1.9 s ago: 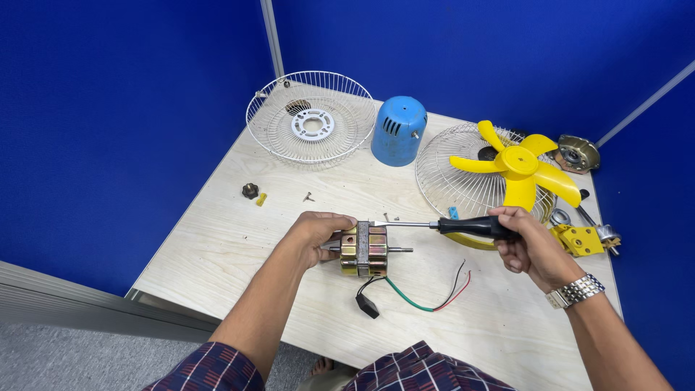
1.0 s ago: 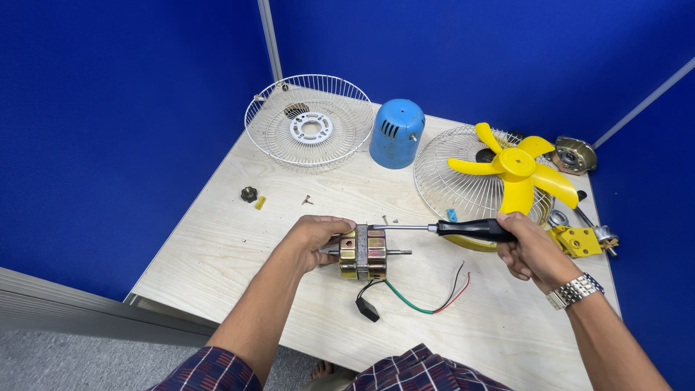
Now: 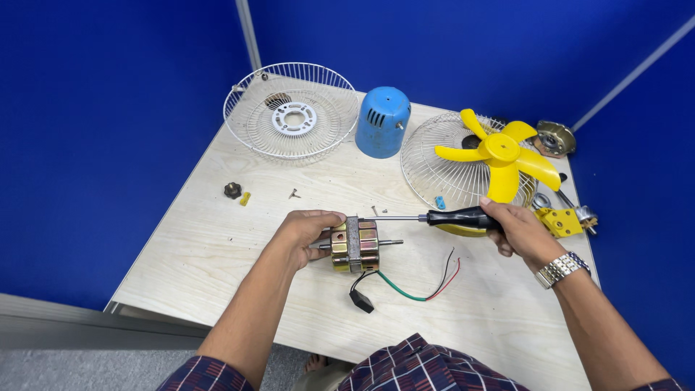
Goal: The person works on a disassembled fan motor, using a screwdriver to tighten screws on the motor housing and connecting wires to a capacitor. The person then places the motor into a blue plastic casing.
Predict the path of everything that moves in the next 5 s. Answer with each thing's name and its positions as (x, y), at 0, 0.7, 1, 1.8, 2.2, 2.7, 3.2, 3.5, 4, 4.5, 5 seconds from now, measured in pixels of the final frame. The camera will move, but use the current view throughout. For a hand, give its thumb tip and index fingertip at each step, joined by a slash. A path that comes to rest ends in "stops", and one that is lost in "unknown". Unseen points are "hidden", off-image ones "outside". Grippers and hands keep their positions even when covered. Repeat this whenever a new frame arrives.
black-handled screwdriver: (443, 218) (444, 217) (443, 218) (442, 219) (441, 219) (440, 220) (441, 220) (441, 217) (441, 217) (442, 225) (438, 256)
right hand: (482, 203)/(489, 227) (493, 201)/(499, 223) (494, 208)/(492, 217) (487, 205)/(497, 230) (486, 205)/(493, 224) (489, 203)/(500, 233) (489, 195)/(479, 221) (482, 198)/(491, 221) (482, 197)/(483, 222) (459, 236)/(469, 239) (439, 271)/(450, 263)

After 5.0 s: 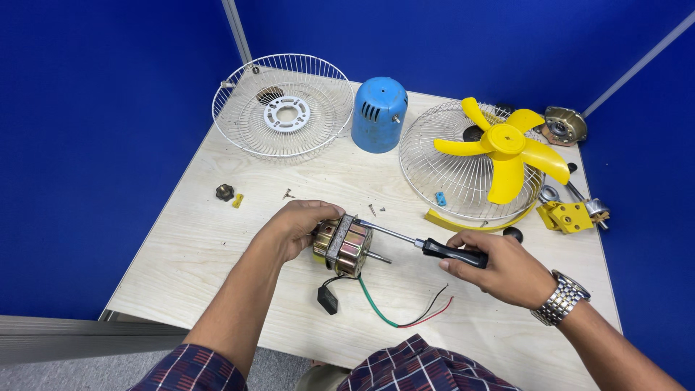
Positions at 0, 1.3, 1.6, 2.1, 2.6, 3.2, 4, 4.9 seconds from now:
metal fan motor with wires: (342, 244) (344, 243) (343, 243) (344, 243) (345, 246) (347, 242) (345, 236) (352, 230)
black-handled screwdriver: (438, 250) (438, 250) (438, 246) (438, 248) (439, 253) (455, 241) (403, 208) (403, 208)
black capacitor: (327, 300) (327, 300) (327, 300) (327, 300) (327, 300) (327, 300) (327, 300) (264, 275)
left hand: (339, 212)/(343, 217) (338, 212)/(344, 214) (337, 213)/(344, 216) (338, 213)/(344, 216) (341, 212)/(347, 216) (341, 210)/(345, 217) (364, 262)/(323, 218) (344, 227)/(342, 220)
right hand: (439, 267)/(450, 257) (447, 259)/(451, 266) (447, 246)/(444, 264) (444, 260)/(451, 262) (451, 246)/(440, 268) (459, 257)/(469, 242) (359, 289)/(381, 228) (367, 245)/(381, 216)

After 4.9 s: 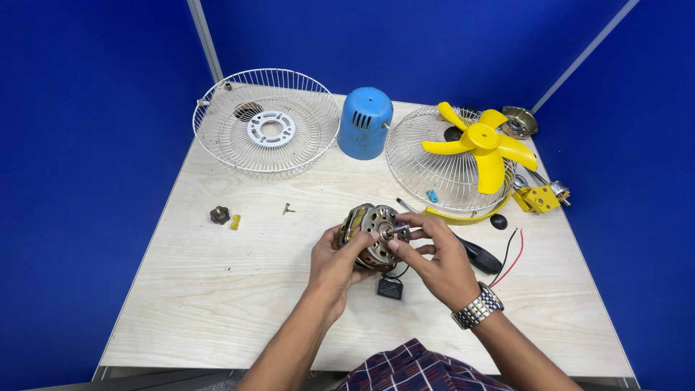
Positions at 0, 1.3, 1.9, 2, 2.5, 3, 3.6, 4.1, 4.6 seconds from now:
metal fan motor with wires: (375, 236) (367, 237) (378, 243) (378, 246) (376, 249) (380, 253) (379, 259) (378, 271) (379, 271)
black capacitor: (390, 288) (421, 247) (425, 231) (426, 231) (422, 242) (430, 243) (432, 245) (421, 251) (418, 248)
left hand: (370, 234)/(358, 228) (331, 218)/(378, 273) (352, 213)/(362, 239) (384, 236)/(359, 242) (375, 238)/(370, 256) (375, 239)/(376, 262) (372, 242)/(370, 255) (372, 252)/(372, 249) (384, 248)/(375, 248)
right hand: (394, 248)/(400, 219) (387, 260)/(394, 214) (401, 248)/(395, 223) (404, 252)/(396, 227) (420, 228)/(415, 251) (430, 225)/(426, 240) (438, 234)/(421, 233) (424, 239)/(415, 242) (420, 239)/(412, 241)

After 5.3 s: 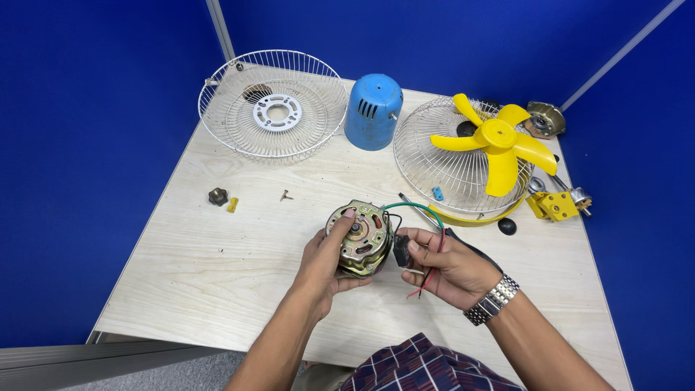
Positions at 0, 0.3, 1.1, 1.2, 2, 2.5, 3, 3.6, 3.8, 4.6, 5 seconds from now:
metal fan motor with wires: (358, 237) (364, 247) (374, 260) (374, 262) (373, 290) (379, 243) (379, 254) (383, 251) (383, 251) (385, 257) (384, 260)
black capacitor: (402, 251) (415, 241) (406, 238) (408, 238) (395, 252) (404, 207) (392, 215) (399, 213) (398, 215) (401, 226) (402, 231)
left hand: (351, 212)/(353, 231) (364, 223)/(360, 233) (394, 245)/(366, 241) (397, 249)/(364, 241) (377, 233)/(360, 247) (380, 225)/(369, 226) (391, 229)/(368, 234) (389, 230)/(375, 224) (390, 231)/(379, 222) (407, 250)/(380, 224) (407, 255)/(379, 226)
right hand: (412, 243)/(396, 235) (418, 227)/(402, 226) (413, 244)/(398, 227) (412, 252)/(399, 230) (394, 268)/(383, 248) (412, 215)/(401, 205) (407, 221)/(397, 213) (411, 215)/(405, 218) (413, 219)/(397, 212) (414, 234)/(399, 220) (412, 243)/(398, 224)

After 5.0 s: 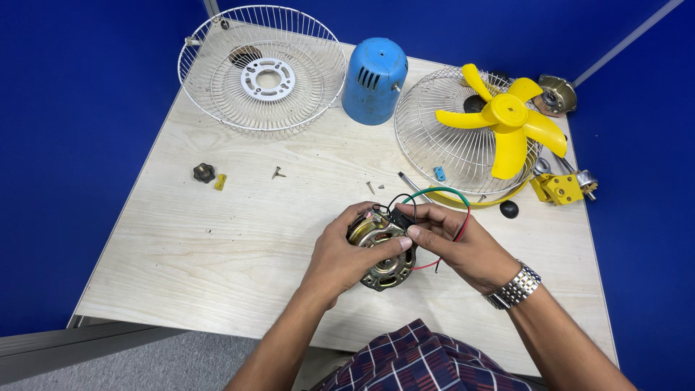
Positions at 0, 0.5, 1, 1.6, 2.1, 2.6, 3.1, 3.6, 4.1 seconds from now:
metal fan motor with wires: (381, 250) (386, 242) (381, 254) (372, 247) (375, 244) (371, 245) (352, 256) (326, 230) (334, 228)
black capacitor: (402, 219) (415, 204) (408, 210) (391, 199) (384, 194) (383, 197) (361, 208) (324, 179) (337, 179)
short silver screw: (381, 187) (381, 187) (381, 187) hidden hidden hidden hidden (378, 187) (437, 189)
left hand: (408, 247)/(376, 213) (399, 230)/(380, 213) (398, 225)/(380, 233) (381, 216)/(370, 229) (371, 212)/(367, 226) (378, 215)/(363, 230) (353, 228)/(354, 234) (321, 202)/(329, 218) (332, 202)/(331, 216)
right hand: (412, 233)/(397, 211) (416, 221)/(412, 195) (400, 237)/(397, 199) (394, 219)/(379, 189) (386, 215)/(372, 184) (426, 194)/(399, 183) (435, 210)/(428, 202) (379, 193)/(378, 183) (434, 195)/(437, 188)

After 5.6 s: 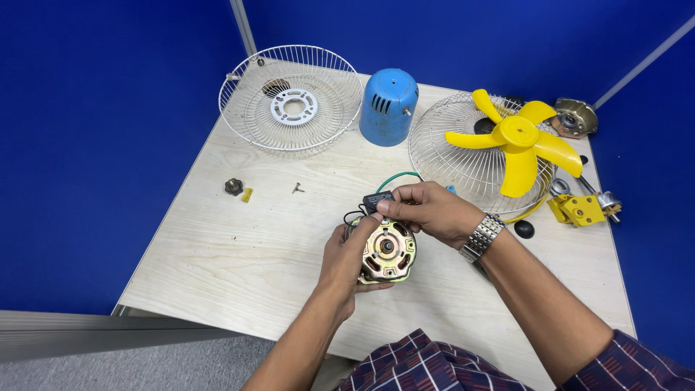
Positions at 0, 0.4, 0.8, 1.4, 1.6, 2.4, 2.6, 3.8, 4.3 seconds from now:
metal fan motor with wires: (384, 249) (393, 242) (389, 242) (387, 253) (380, 263) (386, 252) (383, 251) (367, 235) (357, 224)
black capacitor: (377, 202) (385, 194) (383, 192) (381, 206) (362, 218) (366, 214) (362, 213) (342, 206) (336, 200)
left hand: (379, 215)/(374, 231) (379, 197)/(381, 213) (378, 196)/(390, 218) (370, 204)/(378, 225) (371, 216)/(371, 233) (375, 212)/(378, 230) (365, 214)/(369, 228) (347, 199)/(342, 203) (362, 221)/(342, 195)
right hand: (380, 207)/(388, 222) (391, 198)/(391, 210) (390, 199)/(386, 206) (386, 215)/(388, 221) (383, 229)/(378, 229) (395, 250)/(392, 244) (378, 283)/(392, 249) (362, 271)/(386, 232) (355, 256)/(389, 222)

